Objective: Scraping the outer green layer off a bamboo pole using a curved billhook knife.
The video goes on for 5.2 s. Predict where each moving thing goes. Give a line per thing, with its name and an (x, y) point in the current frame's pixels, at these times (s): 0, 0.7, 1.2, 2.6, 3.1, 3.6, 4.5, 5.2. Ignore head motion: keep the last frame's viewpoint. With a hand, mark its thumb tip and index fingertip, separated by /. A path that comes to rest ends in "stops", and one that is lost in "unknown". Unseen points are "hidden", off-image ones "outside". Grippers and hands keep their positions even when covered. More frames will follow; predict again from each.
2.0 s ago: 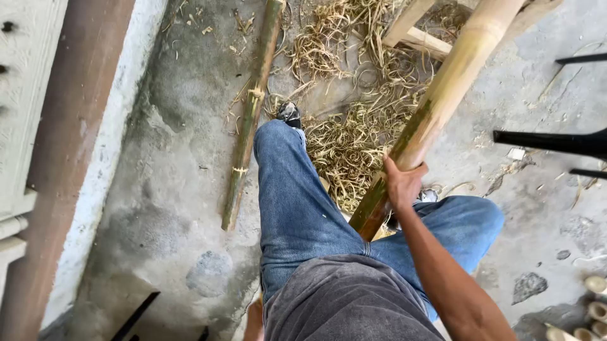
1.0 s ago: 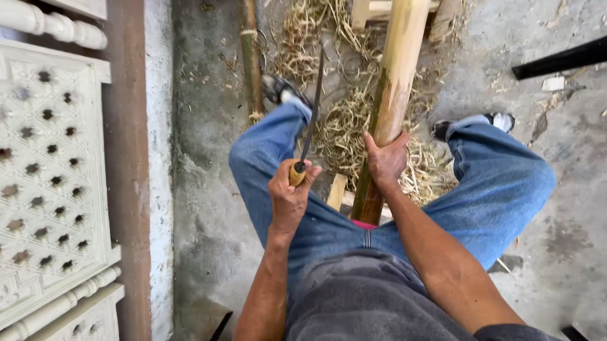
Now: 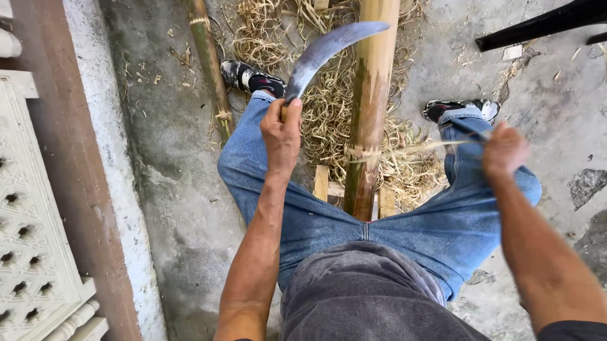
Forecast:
curved billhook knife: (318, 52) (386, 30) (381, 107) (373, 137) (370, 128) (374, 107) (391, 58) (377, 179)
long thin bamboo shaving: (427, 146) (524, 73) stops
left hand: (298, 105)/(300, 112) (372, 39)/(352, 50) (365, 114)/(347, 123) (357, 147)/(342, 150) (350, 136)/(339, 143) (354, 118)/(343, 120) (372, 73)/(355, 77) (366, 189)/(352, 185)
right hand: (491, 134)/(498, 138) (406, 36)/(421, 42) (401, 110)/(413, 121) (391, 144)/(409, 150) (390, 130)/(400, 136) (392, 112)/(412, 119) (407, 71)/(419, 72) (394, 184)/(404, 187)

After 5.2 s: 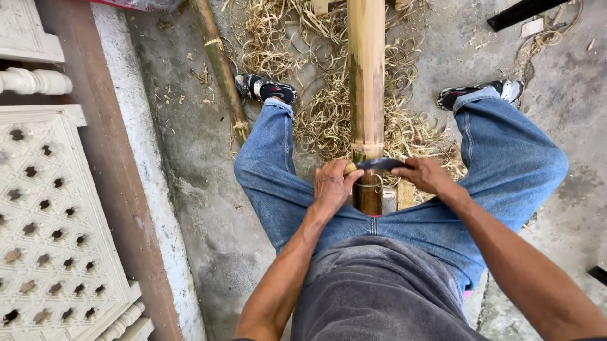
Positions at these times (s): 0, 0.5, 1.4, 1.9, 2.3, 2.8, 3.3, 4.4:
curved billhook knife: (376, 164) (373, 41) (375, 145) (376, 163) (374, 173) (366, 164) (370, 150) (368, 140)
left hand: (362, 173)/(350, 171) (356, 59)/(342, 63) (359, 151)/(348, 156) (359, 169)/(348, 169) (356, 176)/(345, 177) (352, 173)/(342, 178) (351, 160)/(343, 166) (352, 154)/(342, 159)
right hand: (394, 168)/(407, 171) (391, 52)/(399, 49) (393, 148)/(399, 149) (394, 166)/(402, 169) (391, 172)/(401, 177) (391, 164)/(402, 170) (389, 145)/(408, 151) (388, 141)/(403, 143)

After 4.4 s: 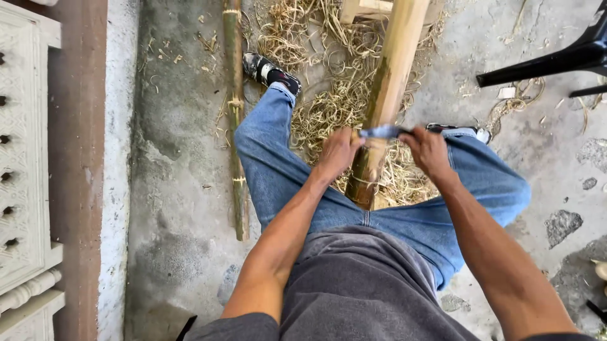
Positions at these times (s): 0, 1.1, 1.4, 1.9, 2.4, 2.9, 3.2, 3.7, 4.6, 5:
curved billhook knife: (381, 132) (416, 1) (414, 2) (405, 71) (381, 151) (416, 2) (412, 26) (387, 116) (407, 43) (390, 106)
left hand: (362, 142)/(351, 145) (398, 12)/(382, 13) (401, 8)/(383, 6) (392, 78)/(376, 74) (380, 149)/(366, 146) (403, 9)/(389, 3) (398, 37)/(382, 33) (375, 127)/(363, 127) (392, 50)/(377, 49) (380, 111)/(366, 106)
right hand: (400, 137)/(411, 142) (427, 13)/(431, 17) (423, 13)/(430, 18) (412, 81)/(417, 86) (386, 161)/(391, 163) (426, 16)/(426, 21) (419, 37)/(422, 39) (395, 123)/(395, 127) (422, 48)/(425, 52) (404, 112)/(409, 116)

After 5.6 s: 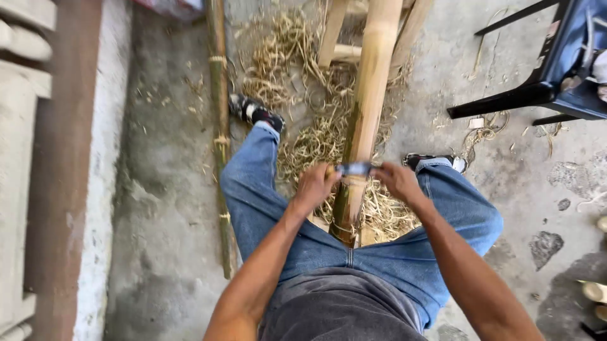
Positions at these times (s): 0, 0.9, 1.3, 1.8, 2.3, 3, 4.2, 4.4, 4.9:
thick partly scraped bamboo pole: (367, 109) (367, 109) (367, 109) (367, 109) (367, 109) (362, 137) (364, 145) stops
curved billhook knife: (353, 169) (361, 149) (349, 215) (377, 87) (357, 194) (286, 115) (375, 66) (368, 95) (354, 174)
left hand: (340, 176)/(330, 180) (348, 156)/(337, 154) (335, 217)/(325, 216) (361, 96)/(350, 94) (343, 202)/(335, 198) (280, 155)/(286, 166) (356, 79)/(347, 83) (350, 105)/(341, 107) (337, 184)/(328, 186)
right hand: (376, 175)/(379, 178) (376, 154)/(394, 161) (366, 221)/(384, 226) (390, 93)/(403, 100) (373, 202)/(385, 208) (333, 197)/(366, 193) (393, 79)/(404, 84) (386, 102)/(399, 107) (371, 181)/(389, 187)

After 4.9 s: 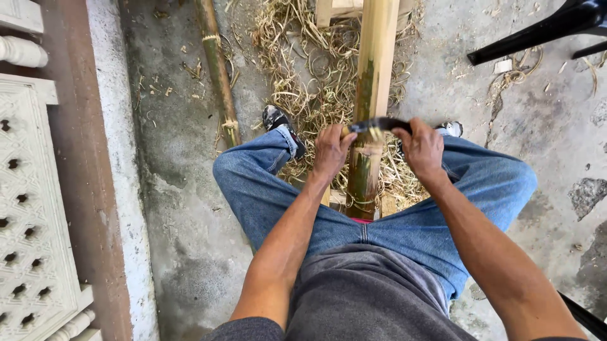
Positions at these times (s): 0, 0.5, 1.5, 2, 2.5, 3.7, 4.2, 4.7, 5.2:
curved billhook knife: (374, 124) (388, 67) (384, 152) (405, 41) (394, 143) (390, 166) (390, 155) (395, 155) (391, 169)
left hand: (356, 136)/(345, 138) (370, 77)/(359, 84) (368, 156)/(357, 160) (387, 54)/(374, 56) (377, 146)/(365, 146) (377, 168)/(364, 169) (378, 159)/(366, 163) (381, 161)/(369, 152) (379, 173)/(367, 167)
right hand: (393, 130)/(412, 135) (409, 70)/(419, 74) (403, 155)/(416, 161) (420, 50)/(425, 43) (410, 144)/(424, 145) (406, 164)/(414, 168) (406, 156)/(416, 157) (409, 156)/(423, 160) (404, 170)/(415, 174)

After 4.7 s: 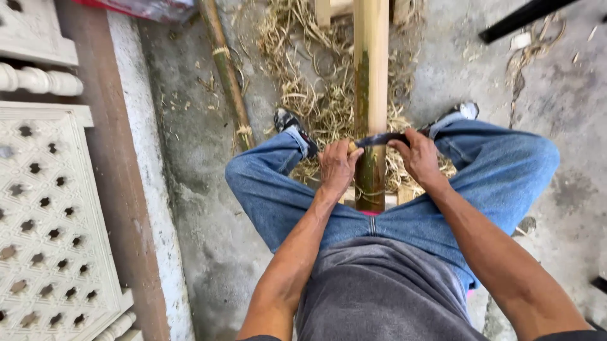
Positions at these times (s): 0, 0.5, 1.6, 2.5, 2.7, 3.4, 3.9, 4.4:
curved billhook knife: (377, 139) (376, 154) (371, 145) (368, 146) (370, 161) (364, 142) (367, 168) (370, 168)
left hand: (362, 146)/(350, 139) (362, 159)/(351, 155) (357, 156)/(346, 159) (354, 159)/(345, 162) (353, 172)/(344, 171) (353, 157)/(345, 159) (350, 170)/(339, 174) (354, 175)/(342, 175)
right hand: (390, 139)/(407, 142) (390, 155)/(403, 157) (389, 149)/(402, 154) (388, 152)/(405, 154) (386, 168)/(403, 169) (384, 147)/(398, 150) (386, 167)/(399, 169) (390, 167)/(401, 170)

